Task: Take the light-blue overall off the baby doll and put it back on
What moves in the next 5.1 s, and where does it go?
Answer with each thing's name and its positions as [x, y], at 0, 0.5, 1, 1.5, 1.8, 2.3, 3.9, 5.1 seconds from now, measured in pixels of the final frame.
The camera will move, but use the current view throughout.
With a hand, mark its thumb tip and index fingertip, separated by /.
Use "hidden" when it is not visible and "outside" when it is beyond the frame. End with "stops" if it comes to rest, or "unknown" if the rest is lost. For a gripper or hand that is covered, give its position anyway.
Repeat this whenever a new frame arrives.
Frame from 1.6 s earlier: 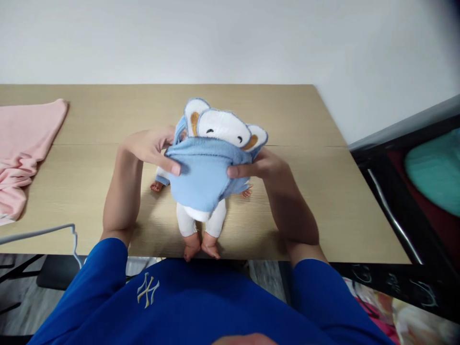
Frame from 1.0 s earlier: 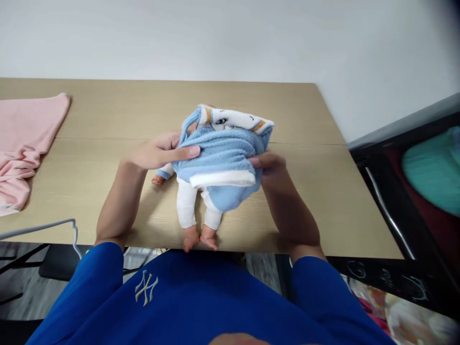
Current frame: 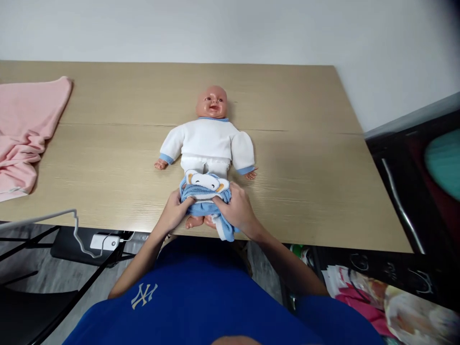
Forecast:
light-blue overall with elephant face: [206, 199] [212, 178] [200, 201] [201, 197] [203, 192] [204, 187] [226, 203] [228, 185]
left hand: [195, 198]/[194, 199] [199, 177]/[196, 185] [192, 203]/[182, 211] [191, 199]/[189, 182] [188, 194]/[188, 190] [177, 179]/[175, 177] [211, 204]/[217, 195] [231, 192]/[225, 186]
right hand: [213, 195]/[212, 193] [216, 176]/[215, 172] [207, 201]/[203, 185] [208, 203]/[201, 179] [209, 195]/[204, 182] [219, 186]/[215, 179] [240, 207]/[232, 199] [234, 186]/[238, 186]

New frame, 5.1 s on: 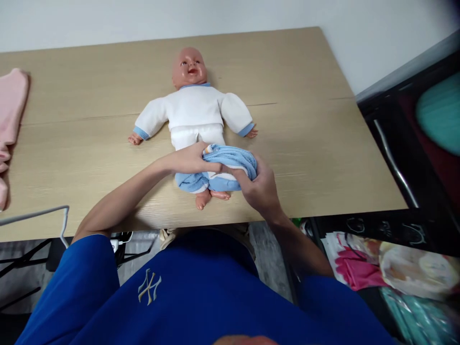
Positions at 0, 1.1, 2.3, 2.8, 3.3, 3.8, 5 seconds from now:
light-blue overall with elephant face: [221, 168] [218, 181] [208, 166] [202, 162] [196, 150] stops
left hand: [225, 174]/[219, 169] [213, 181]/[218, 165] [186, 169]/[183, 165] [184, 162]/[179, 146] [173, 119]/[165, 127] [170, 125]/[166, 133] [167, 126]/[167, 133]
right hand: [228, 167]/[232, 167] [223, 191]/[235, 177] [227, 139]/[225, 142] [221, 139]/[224, 138] [216, 119]/[221, 125] [225, 120]/[227, 128] [225, 128]/[226, 129]

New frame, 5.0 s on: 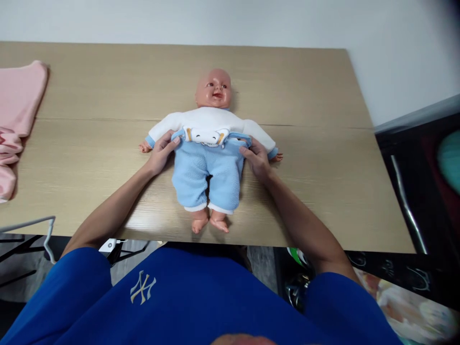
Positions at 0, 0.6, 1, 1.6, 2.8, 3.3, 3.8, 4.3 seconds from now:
left hand: [179, 140]/[178, 143] [185, 133]/[179, 140] [178, 131]/[176, 138] [175, 131]/[174, 133] [164, 126]/[165, 129] [172, 117]/[169, 122] [176, 113]/[171, 115] [185, 110]/[183, 113]
right hand: [238, 148]/[237, 147] [232, 133]/[237, 138] [236, 136]/[241, 143] [172, 125]/[160, 120] [184, 131]/[195, 129] [187, 129]/[197, 124] [191, 127]/[202, 121] [207, 113]/[217, 110]

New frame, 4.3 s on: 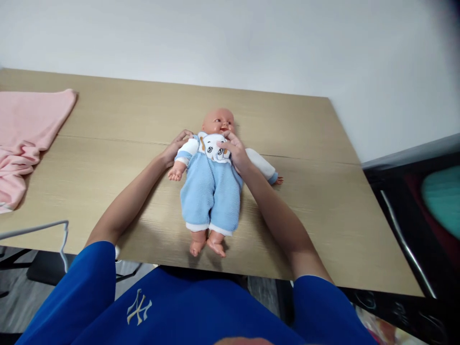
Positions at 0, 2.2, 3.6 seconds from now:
left hand: [194, 138]/[192, 140] [174, 162]/[176, 147] [242, 154]/[243, 150]
right hand: [214, 143]/[222, 140] [230, 148]/[233, 155] unknown

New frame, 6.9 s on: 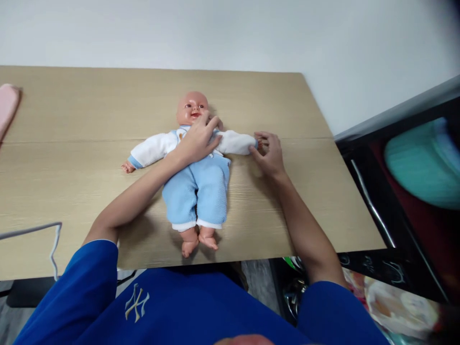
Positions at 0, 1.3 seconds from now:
left hand: [221, 137]/[222, 132] [225, 154]/[229, 135]
right hand: [248, 146]/[255, 136] [246, 155]/[253, 141]

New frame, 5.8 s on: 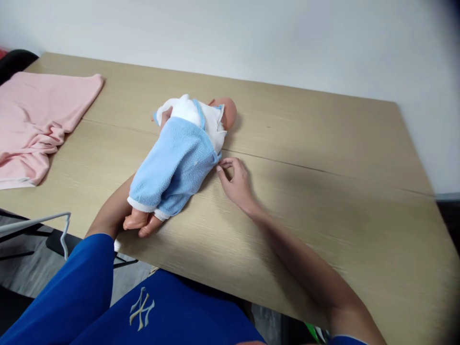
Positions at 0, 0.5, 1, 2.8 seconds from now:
light-blue overall with elephant face: [175, 163] [192, 170] [209, 177] [246, 227]
baby doll in white clothes: hidden hidden [216, 154] [252, 202]
right hand: [220, 167]/[221, 165] [248, 188]/[247, 186] [259, 186]/[255, 184] [307, 209]/[293, 212]

